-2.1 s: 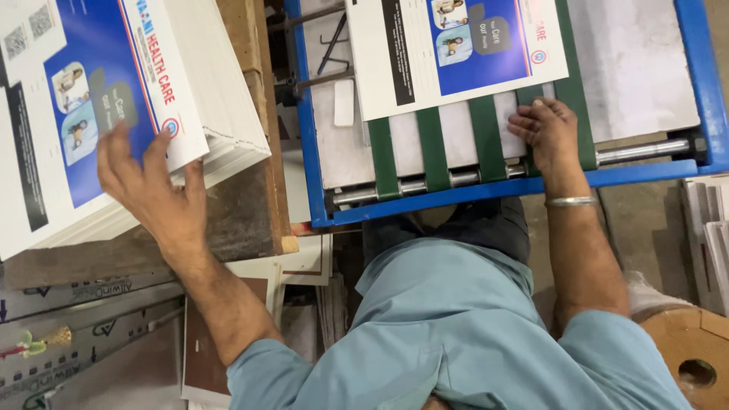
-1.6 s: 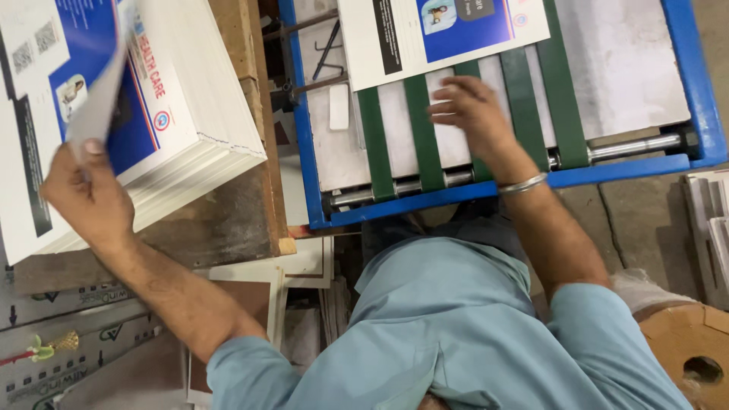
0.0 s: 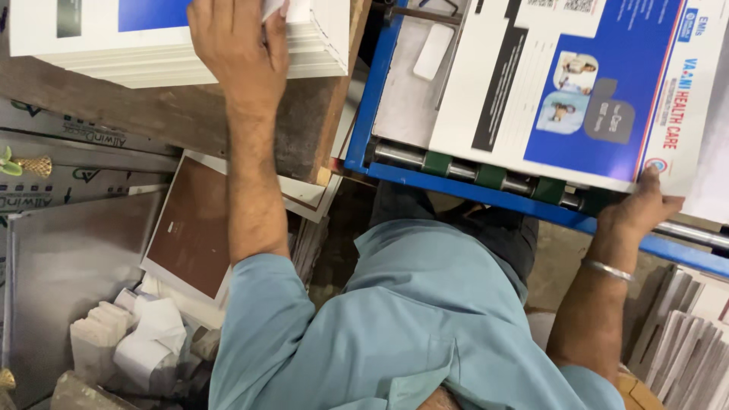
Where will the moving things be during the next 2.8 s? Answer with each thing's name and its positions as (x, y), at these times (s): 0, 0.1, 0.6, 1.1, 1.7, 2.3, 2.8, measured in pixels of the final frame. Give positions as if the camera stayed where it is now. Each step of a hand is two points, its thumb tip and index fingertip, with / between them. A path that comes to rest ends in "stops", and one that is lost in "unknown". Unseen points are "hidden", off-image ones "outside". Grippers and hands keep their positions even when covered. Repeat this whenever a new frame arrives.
printed health care sheet: (587, 82) (580, 92) (585, 81) (598, 60) (668, 44) (668, 44) hidden
printed health care sheet: (142, 20) (135, 22) (136, 9) (138, 0) outside (452, 50) (604, 51)
printed health care sheet: hidden hidden hidden hidden hidden (127, 1) outside
left hand: (279, 6)/outside (274, 12)/outside (279, 15)/outside (285, 20)/outside outside (396, 123)/(388, 53) (301, 31)/outside
right hand: (651, 167)/(673, 161) (646, 178)/(667, 166) (648, 155)/(666, 139) (643, 132)/(629, 127) (610, 109)/(599, 101) (576, 75)/(591, 43) (679, 121)/(696, 102)

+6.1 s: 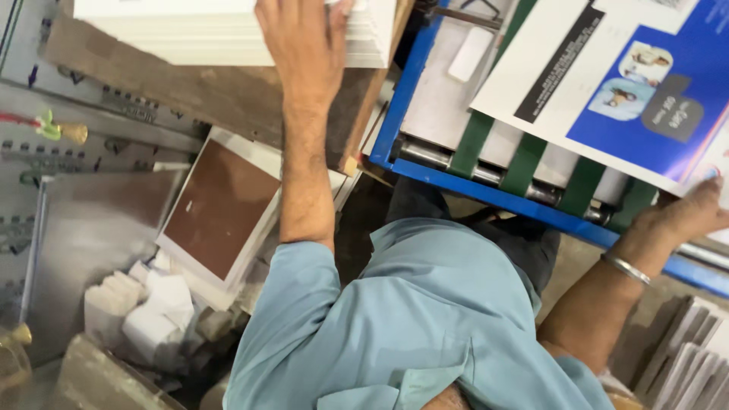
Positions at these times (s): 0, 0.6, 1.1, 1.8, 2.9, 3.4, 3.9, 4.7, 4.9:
printed health care sheet: (621, 80) (616, 110) (610, 120) (619, 87) (595, 20) hidden hidden hidden hidden
printed health care sheet: (188, 6) outside outside outside (295, 48) (561, 59) (609, 90) (619, 117) (624, 106)
printed health care sheet: hidden hidden hidden hidden hidden hidden (181, 17) outside outside
left hand: outside (339, 8)/outside (342, 11)/outside (349, 22)/outside (443, 48)/outside unknown
right hand: (719, 175)/(722, 169) (691, 204)/(719, 191) (671, 220)/(693, 210) (679, 154)/(667, 140) (569, 92)/(539, 68) (696, 132)/(683, 107) (703, 183)/(699, 170) (678, 208)/(700, 204) (684, 181)/(705, 167)

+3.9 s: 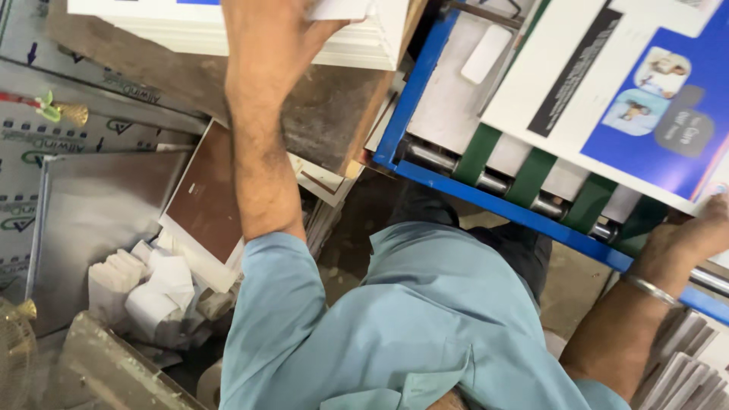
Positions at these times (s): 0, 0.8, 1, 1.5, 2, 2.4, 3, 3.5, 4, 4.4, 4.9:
printed health care sheet: (627, 91) (635, 121) (641, 109) (657, 84) (684, 57) (684, 57) hidden hidden hidden hidden hidden
printed health care sheet: (182, 8) outside outside outside outside outside (551, 58) (666, 118) (619, 139) (638, 115) (666, 75)
left hand: (346, 20)/outside (338, 24)/outside (341, 23)/outside (340, 12)/outside (324, 13)/outside outside (407, 78)/(393, 12) (333, 37)/outside (330, 10)/outside (334, 7)/outside outside
right hand: (720, 191)/(717, 177) (692, 216)/(716, 213) (701, 189)/(724, 174) (677, 176)/(667, 171) (655, 178)/(645, 170) (612, 121)/(598, 102) (666, 104)/(687, 79) (711, 177)/outside (650, 237)/(675, 230) (682, 189)/(703, 188) (653, 156)/(646, 150)

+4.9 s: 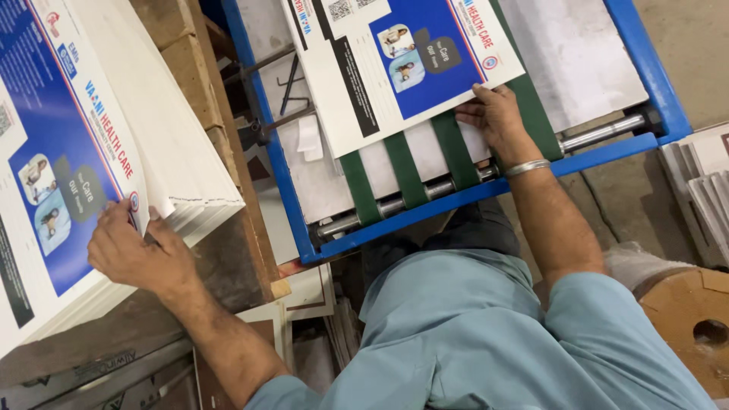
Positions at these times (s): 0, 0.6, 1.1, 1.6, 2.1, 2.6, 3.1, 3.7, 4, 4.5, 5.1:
printed health care sheet: (404, 57) (388, 32) (388, 32) hidden hidden hidden hidden hidden hidden hidden hidden
printed health care sheet: (55, 159) (49, 164) (69, 176) (299, 128) (402, 85) (396, 112) (391, 93) (377, 58) (377, 58) (377, 58) hidden
printed health care sheet: hidden hidden hidden (47, 223) (59, 275) (41, 283) (60, 254) (53, 217) (53, 214) (45, 220) (251, 145)
left hand: (146, 211)/(127, 202) (102, 232)/(96, 216) (172, 228)/(169, 209) (222, 225)/(172, 198) (178, 219)/(144, 205) (141, 209)/(126, 202) (173, 213)/(137, 201) (169, 217)/(139, 203) (169, 225)/(140, 211) (124, 229)/(110, 213) (321, 213)/(289, 182)
right hand: (477, 85)/(471, 84) (456, 105)/(451, 104) (336, 166)/(317, 152) (422, 77)/(426, 45) (512, 74)/(517, 55) (522, 120)/(526, 102) (500, 78)/(503, 54) (484, 82)/(479, 82) (472, 98)/(466, 99) (434, 98)/(426, 98) (385, 119)/(380, 99)

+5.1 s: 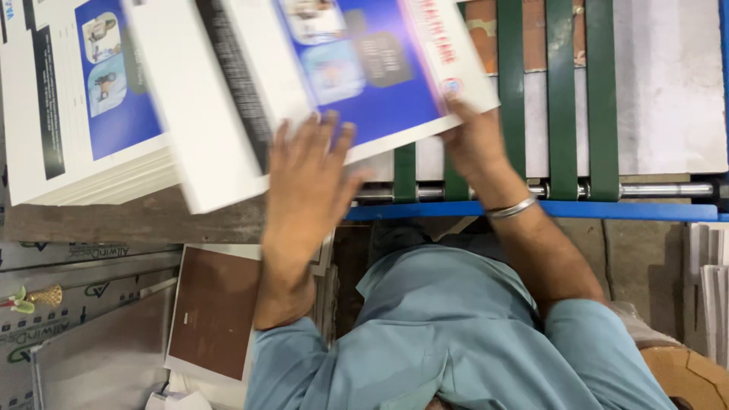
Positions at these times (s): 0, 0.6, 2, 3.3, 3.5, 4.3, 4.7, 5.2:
printed health care sheet: (313, 80) (513, 60) (501, 46) hidden hidden hidden hidden hidden
printed health care sheet: (80, 91) (101, 144) (99, 138) (482, 55) (506, 54) (499, 92) (508, 73) (505, 55)
printed health care sheet: hidden hidden hidden (89, 142) (92, 149) (103, 134) (99, 131) (109, 124)
left hand: (366, 170)/(344, 128) (233, 130)/(205, 102) (220, 105)/(191, 87) (227, 119)/(188, 91) (227, 119)/(192, 96) (234, 129)/(195, 100) (219, 116)/(193, 99) (233, 128)/(196, 106)
right hand: (451, 99)/(452, 77) (603, 84)/(613, 62) (570, 96)/(561, 96) (587, 69)/(598, 51) (613, 81)/(629, 67) (597, 149)/(613, 127) (600, 98)/(628, 81) (582, 90)/(572, 82)

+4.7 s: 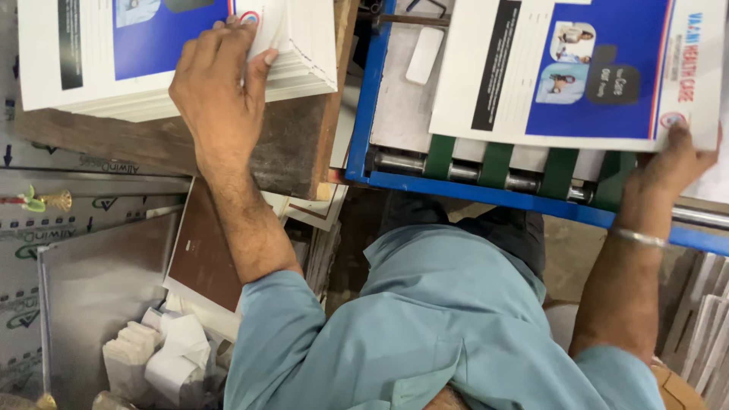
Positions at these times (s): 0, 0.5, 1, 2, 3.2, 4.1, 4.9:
printed health care sheet: (581, 71) (581, 50) (580, 22) (580, 22) hidden hidden hidden
printed health care sheet: (142, 46) (153, 39) (136, 38) (528, 63) (587, 88) (621, 20) (621, 20)
printed health care sheet: hidden hidden hidden (164, 16) (153, 32) outside outside
left hand: (274, 55)/(249, 30) (285, 72)/(251, 39) (209, 53)/(202, 20) (348, 113)/(317, 66) (280, 53)/(257, 32) (282, 58)/(257, 34) (229, 25)/(221, 9)
right hand: (675, 119)/(712, 106) (654, 106)/(645, 95) (631, 134)/(619, 129) (635, 90)/(661, 66) (654, 160)/(671, 154) (617, 139)/(615, 133) (603, 122)/(596, 113)

